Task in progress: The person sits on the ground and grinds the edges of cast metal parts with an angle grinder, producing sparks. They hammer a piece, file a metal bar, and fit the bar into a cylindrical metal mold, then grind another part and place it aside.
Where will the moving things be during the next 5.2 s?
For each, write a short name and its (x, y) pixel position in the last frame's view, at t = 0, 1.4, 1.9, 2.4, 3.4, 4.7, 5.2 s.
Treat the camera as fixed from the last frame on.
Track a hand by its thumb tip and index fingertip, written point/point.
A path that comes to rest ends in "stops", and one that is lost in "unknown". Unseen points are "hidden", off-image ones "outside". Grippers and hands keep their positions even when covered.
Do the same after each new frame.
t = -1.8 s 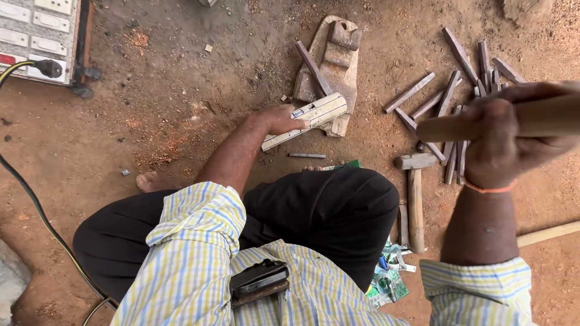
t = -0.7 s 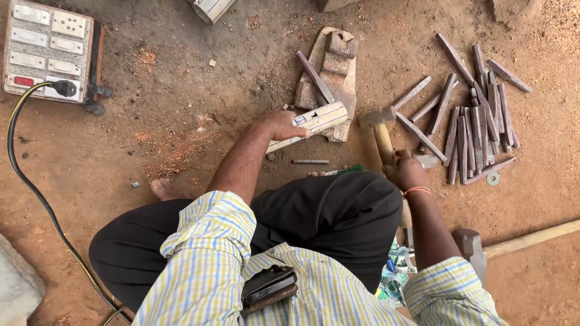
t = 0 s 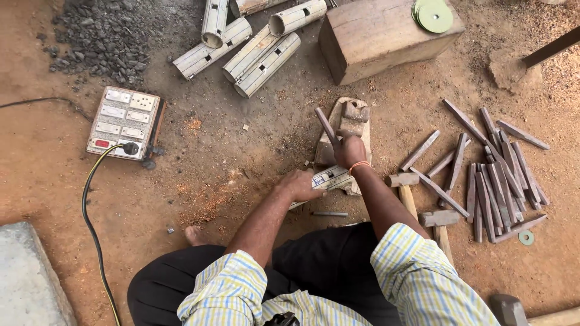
slotted metal tube with blue markings: (317, 186) (227, 199) (232, 204) (236, 208) (248, 193) (225, 208) (231, 212)
tapered dark metal bar: (330, 132) (335, 178) (326, 183) (292, 205) (263, 241) (287, 219) (281, 207)
left hand: (324, 196)/(310, 183) (230, 206)/(239, 178) (237, 211)/(243, 184) (238, 209)/(247, 188) (251, 200)/(228, 182) (241, 218)/(233, 190) (245, 228)/(240, 198)
right hand: (332, 144)/(337, 133) (321, 184)/(331, 174) (320, 184)/(328, 175) (278, 211)/(292, 195) (270, 252)/(267, 217) (286, 206)/(280, 198) (290, 200)/(280, 192)

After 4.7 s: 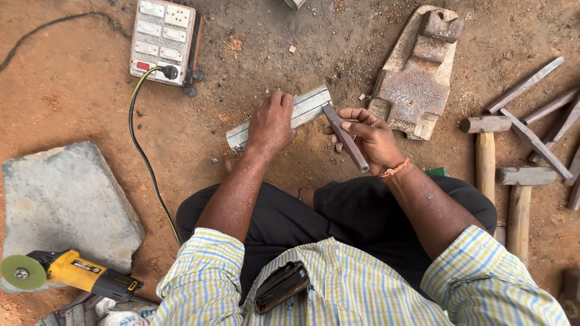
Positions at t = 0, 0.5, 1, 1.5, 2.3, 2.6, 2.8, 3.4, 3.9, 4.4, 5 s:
slotted metal tube with blue markings: (279, 119) (284, 123) (284, 124) (281, 122) (282, 124) (282, 124) (282, 123) (279, 119) (279, 119) (277, 117) (298, 92)
tapered dark metal bar: (345, 138) (339, 124) (334, 122) (338, 130) (330, 121) (332, 122) (332, 122) (330, 141) (327, 142) (366, 96) (366, 96)
left hand: (294, 130)/(288, 99) (298, 142)/(295, 109) (296, 143)/(294, 111) (295, 139)/(292, 106) (294, 142)/(294, 110) (293, 142)/(293, 111) (294, 142)/(294, 110) (289, 134)/(291, 103) (284, 122)/(288, 104) (282, 126)/(283, 104) (236, 140)/(200, 114)
right hand: (346, 123)/(340, 112) (352, 116)/(342, 105) (372, 109)/(364, 84) (356, 131)/(348, 123) (347, 120)/(342, 114) (350, 122)/(344, 113) (349, 121)/(342, 111) (331, 144)/(331, 127) (331, 150)/(332, 131) (362, 121)/(370, 85) (351, 227)/(344, 218)

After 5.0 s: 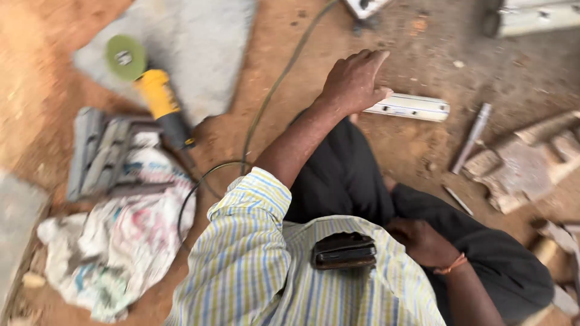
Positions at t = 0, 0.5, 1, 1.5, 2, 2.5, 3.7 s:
slotted metal tube with blue markings: (404, 107) (404, 107) (404, 107) (404, 107) (404, 107) (404, 107) (442, 97)
yellow angle grinder: (154, 92) (180, 67) (179, 88) outside outside outside (562, 139)
left hand: (374, 96)/(370, 54) (208, 98)/(180, 98) (199, 96)/(195, 87) outside outside (461, 186)/(483, 156) (419, 101)/(428, 74)
right hand: (391, 235)/(385, 224) (373, 235)/(372, 228) (394, 231)/(409, 216) (468, 253)/(549, 248) outside (556, 161)/(574, 147) (515, 163)/(536, 143)

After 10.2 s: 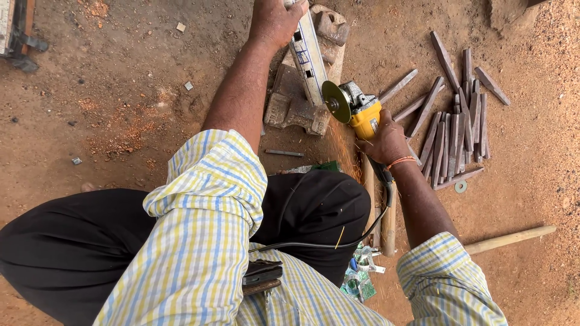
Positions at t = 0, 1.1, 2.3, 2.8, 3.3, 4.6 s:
slotted metal tube with blue markings: (307, 54) (281, 121) stops
yellow angle grinder: (364, 120) (364, 132) stops
left hand: (303, 5)/outside (263, 145)/(251, 118) stops
right hand: (358, 145)/(384, 116) (355, 159)/(374, 132) (354, 160)/(379, 131) stops

